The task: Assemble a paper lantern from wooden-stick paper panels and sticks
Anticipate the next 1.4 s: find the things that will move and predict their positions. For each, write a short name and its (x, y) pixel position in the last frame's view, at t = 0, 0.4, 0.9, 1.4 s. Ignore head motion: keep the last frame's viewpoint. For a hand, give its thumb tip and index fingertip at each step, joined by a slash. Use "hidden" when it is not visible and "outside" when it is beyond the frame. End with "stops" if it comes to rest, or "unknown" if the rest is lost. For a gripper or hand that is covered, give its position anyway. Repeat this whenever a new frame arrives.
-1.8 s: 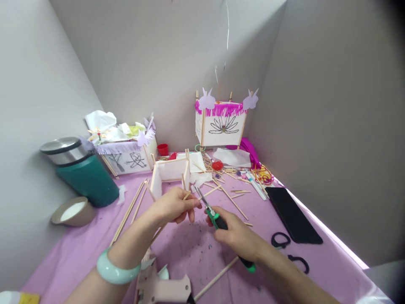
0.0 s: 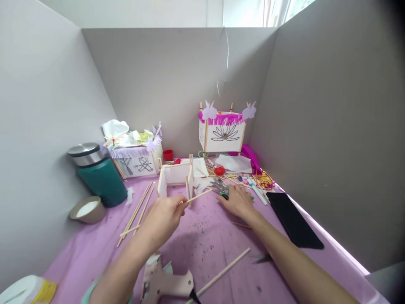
green-handled cutters: (227, 192) (236, 190) (236, 190) hidden
thin wooden stick: (197, 197) (194, 201) (192, 206) (209, 186)
left hand: (186, 202)/(187, 211) (188, 204)/(188, 210) (185, 211)/(185, 214) (146, 185)/(150, 195)
right hand: (220, 196)/(228, 190) (202, 202)/(201, 190) (194, 206)/(196, 206) (213, 182)/(210, 188)

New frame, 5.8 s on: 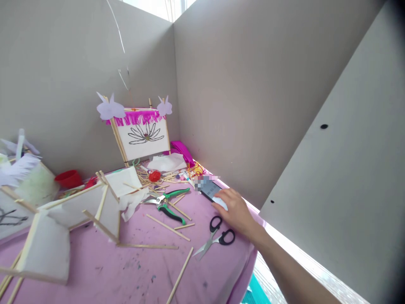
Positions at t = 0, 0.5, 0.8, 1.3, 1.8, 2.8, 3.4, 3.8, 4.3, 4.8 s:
thin wooden stick: (149, 246) (149, 246) (149, 246) (143, 240) (159, 233) (137, 227) (93, 242) (92, 245) (91, 250) (104, 230)
thin wooden stick: (168, 227) (168, 227) (168, 227) (168, 227) (163, 221) (148, 220) (105, 235) (103, 238) (105, 238) (114, 225)
right hand: (214, 204)/(213, 200) (181, 264)/(187, 262) (173, 250)/(178, 238) (171, 230)/(173, 232) (176, 227)/(179, 226) (146, 248)/(148, 252) (93, 274)/(94, 279) (96, 274)/(98, 279) (96, 274)/(98, 279) (107, 252)/(116, 251)

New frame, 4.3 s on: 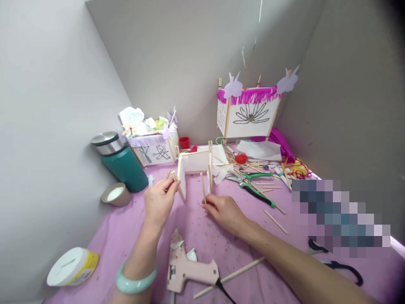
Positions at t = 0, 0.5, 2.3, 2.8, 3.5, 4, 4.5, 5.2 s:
long wooden stick: (232, 276) (232, 276) (231, 276) (280, 191) (257, 172) stops
thin wooden stick: (204, 190) (212, 182) (157, 184) (153, 187) (169, 193) (162, 191) (169, 193) (176, 183)
thin wooden stick: (209, 187) (215, 182) (155, 188) (151, 189) (166, 195) (160, 191) (168, 193) (175, 183)
left hand: (178, 182)/(179, 182) (178, 180)/(179, 185) (155, 184)/(153, 183) (151, 187)/(150, 182) (164, 190)/(162, 197) (159, 188)/(158, 186) (171, 192)/(171, 193) (179, 192)/(177, 199)
right hand: (204, 205)/(204, 209) (211, 197)/(215, 200) (261, 265)/(264, 264) (314, 210)/(310, 218) (254, 194)/(256, 191) (244, 192)/(246, 195) (210, 195)/(216, 194) (219, 189)/(223, 193)

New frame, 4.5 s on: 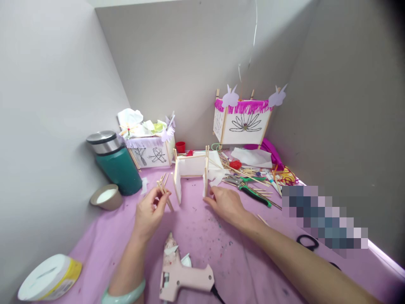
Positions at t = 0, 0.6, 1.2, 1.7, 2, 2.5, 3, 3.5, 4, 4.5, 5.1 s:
thin wooden stick: (165, 195) (173, 186) (167, 185) (165, 183) (166, 182) (185, 192) (209, 181) (210, 181) (211, 179) (213, 174) (193, 189)
thin wooden stick: (164, 196) (171, 186) (166, 186) (162, 184) (163, 184) (169, 186) (169, 183) stops
left hand: (168, 195)/(168, 195) (175, 195)/(173, 202) (171, 193)/(170, 200) (170, 194)/(169, 198) (168, 194)/(166, 197) (191, 206)/(191, 206) (179, 198)/(178, 201) (174, 196)/(171, 199) (171, 195)/(171, 198) (173, 194)/(173, 198) (176, 194)/(176, 199)
right hand: (206, 199)/(212, 198) (215, 193)/(218, 197) (215, 194)/(219, 197) (216, 196)/(218, 197) (212, 195)/(219, 198) (191, 211)/(192, 209) (209, 197)/(211, 200) (210, 195)/(212, 197) (211, 194)/(214, 196) (214, 193)/(220, 189) (210, 189)/(215, 195)

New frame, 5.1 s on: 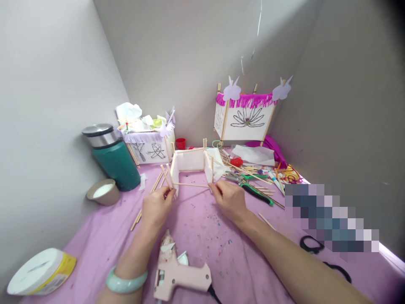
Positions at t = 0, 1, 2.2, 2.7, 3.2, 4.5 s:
thin wooden stick: (192, 186) (218, 179) (213, 170) (213, 184) (213, 200) (213, 200)
thin wooden stick: (166, 177) (166, 179) (170, 177) (172, 177) (171, 177) (157, 176)
left hand: (174, 190)/(174, 196) (172, 191)/(174, 193) (174, 188)/(175, 193) (175, 189)/(175, 197) (175, 189)/(176, 196) (166, 187)/(166, 191)
right hand: (210, 186)/(215, 192) (210, 189)/(215, 195) (213, 184)/(216, 188) (217, 187)/(217, 188) (214, 196)/(219, 196) (207, 195)/(208, 195)

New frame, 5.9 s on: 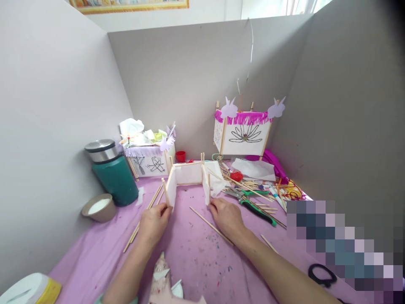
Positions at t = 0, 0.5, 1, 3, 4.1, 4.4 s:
thin wooden stick: (166, 193) (169, 193) (168, 192) (152, 191) (168, 194) (169, 194)
left hand: (169, 207)/(171, 210) (173, 206)/(175, 209) (173, 206)/(174, 211) (163, 202)/(160, 203) (175, 207)/(176, 212) (172, 208)/(175, 210)

